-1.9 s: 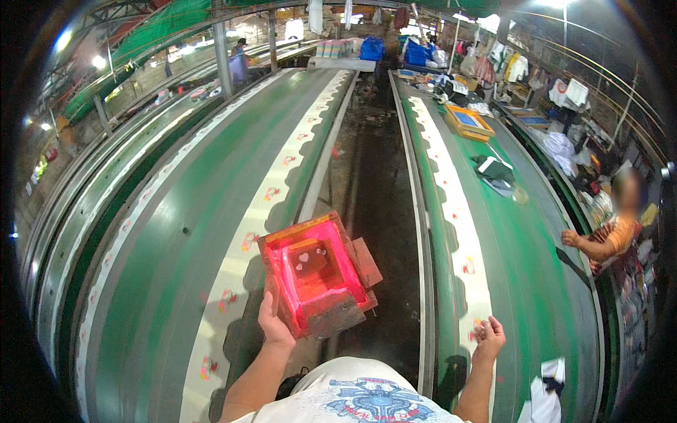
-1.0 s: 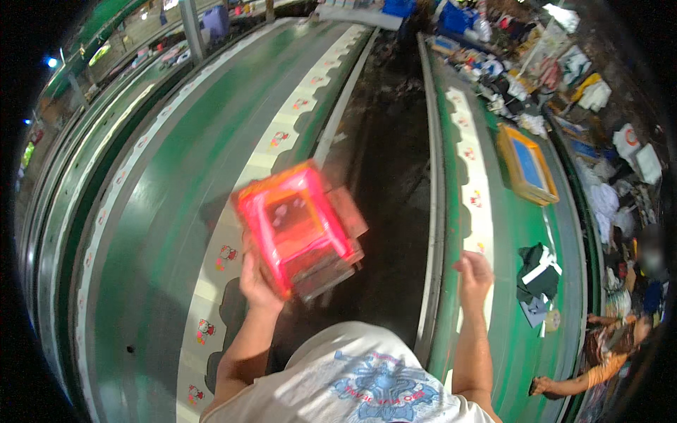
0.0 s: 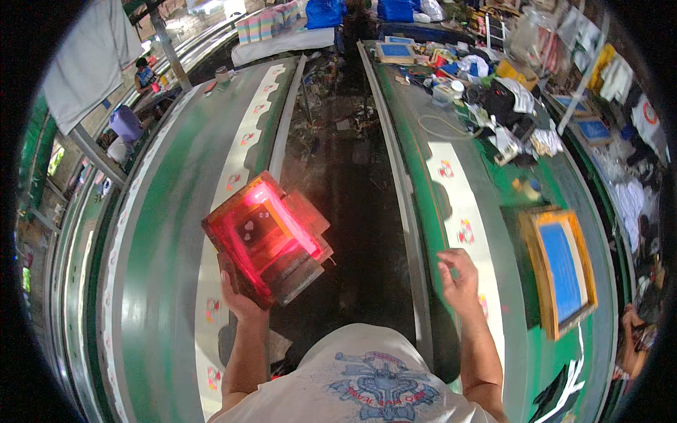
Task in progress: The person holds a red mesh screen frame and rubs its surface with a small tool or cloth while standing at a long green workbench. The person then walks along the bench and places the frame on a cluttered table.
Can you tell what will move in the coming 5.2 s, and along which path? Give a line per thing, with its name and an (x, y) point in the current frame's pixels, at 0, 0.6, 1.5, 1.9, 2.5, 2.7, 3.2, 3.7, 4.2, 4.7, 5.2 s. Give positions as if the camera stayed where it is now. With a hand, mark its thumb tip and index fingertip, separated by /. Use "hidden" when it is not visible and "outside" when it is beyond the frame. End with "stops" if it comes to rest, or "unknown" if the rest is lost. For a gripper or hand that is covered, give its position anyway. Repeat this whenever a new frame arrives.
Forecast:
red mesh screen frame: (266, 238) (308, 110) (293, 59) (304, 42) (298, 36) (288, 37) (277, 43) (267, 45) (235, 57) (217, 60) (204, 63)
left hand: (222, 271)/(230, 246) (270, 115)/(276, 112) (277, 61)/(275, 64) (289, 42)/(290, 43) (287, 39)/(287, 40) (281, 40)/(281, 42) (277, 44)/(275, 47) (271, 43)/(267, 47) (237, 56)/(234, 60) (214, 61)/(213, 64) (198, 64)/(197, 66)
right hand: (442, 268)/(439, 258) (430, 147)/(428, 140) (377, 67)/(372, 62) (391, 42)/(388, 39) (349, 26)/(346, 24) (336, 28)/(333, 27) (316, 35)/(313, 34) (297, 41)/(295, 41) (259, 47)/(256, 47) (235, 49)/(232, 48) (222, 51)/(220, 50)

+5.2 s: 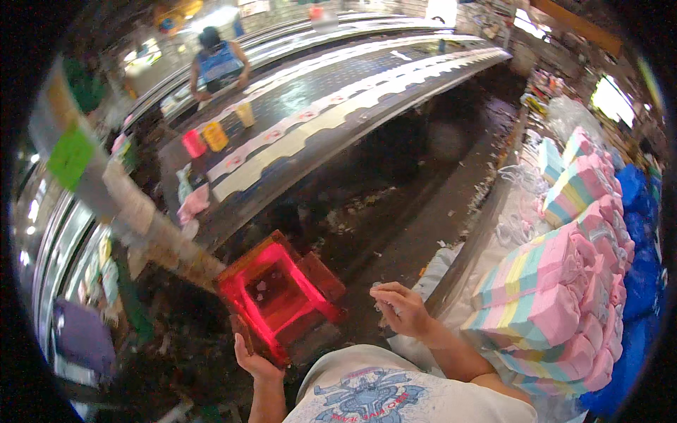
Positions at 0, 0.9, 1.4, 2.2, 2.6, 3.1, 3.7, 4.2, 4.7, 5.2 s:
red mesh screen frame: (277, 297) (379, 160) (423, 112) (474, 84) (477, 73) (480, 66) (493, 63) (490, 59) (504, 61) (510, 62)
left hand: (234, 335)/(240, 309) (343, 157)/(356, 157) (398, 104)/(406, 105) (458, 76)/(462, 79) (466, 66)/(466, 68) (471, 61)/(471, 62) (484, 58)/(485, 59) (485, 56)/(485, 57) (497, 55)/(497, 56) (504, 57)/(505, 59)
right hand: (379, 301)/(375, 292) (447, 202)/(448, 191) (472, 137)/(471, 129) (505, 112)/(505, 109) (511, 92)/(510, 89) (513, 79)/(512, 77) (524, 77)/(523, 75) (511, 67)/(509, 65) (525, 75)/(525, 74) (542, 90)/(543, 89)

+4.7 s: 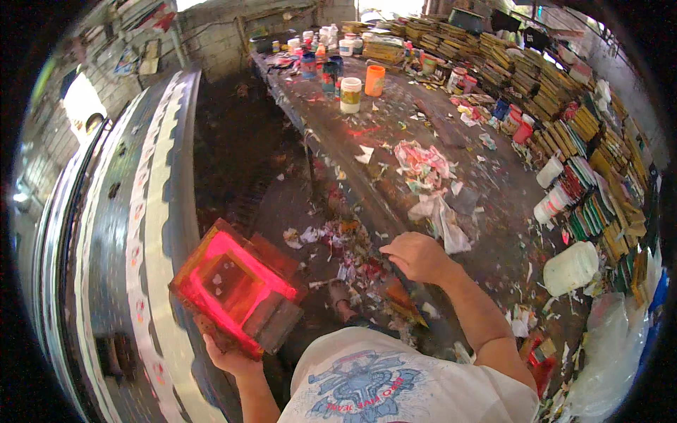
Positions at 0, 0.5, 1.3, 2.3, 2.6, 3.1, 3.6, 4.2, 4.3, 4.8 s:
red mesh screen frame: (235, 288) (233, 174) (309, 69) (373, 79) (375, 87) (374, 90) (378, 104) (393, 137) (399, 146) (392, 142)
pink-stained rag: (423, 165) (423, 165) (418, 155) hidden hidden hidden hidden (420, 188) stops
left hand: (201, 335)/(201, 306) (201, 207)/(207, 198) (286, 96)/(307, 97) (349, 97)/(367, 105) (347, 101)/(362, 109) (345, 102)/(360, 109) (362, 118)/(374, 123) (382, 139)/(389, 144) (391, 146)/(396, 152) (375, 143)/(377, 146)
right hand: (391, 262)/(385, 253) (411, 171)/(410, 159) (416, 165)/(419, 162) (407, 134)/(408, 131) (407, 134)/(408, 131) (407, 133)/(408, 130) (410, 146)/(411, 142) (464, 217)/(470, 213) (469, 219)/(476, 215) (421, 140)/(421, 135)

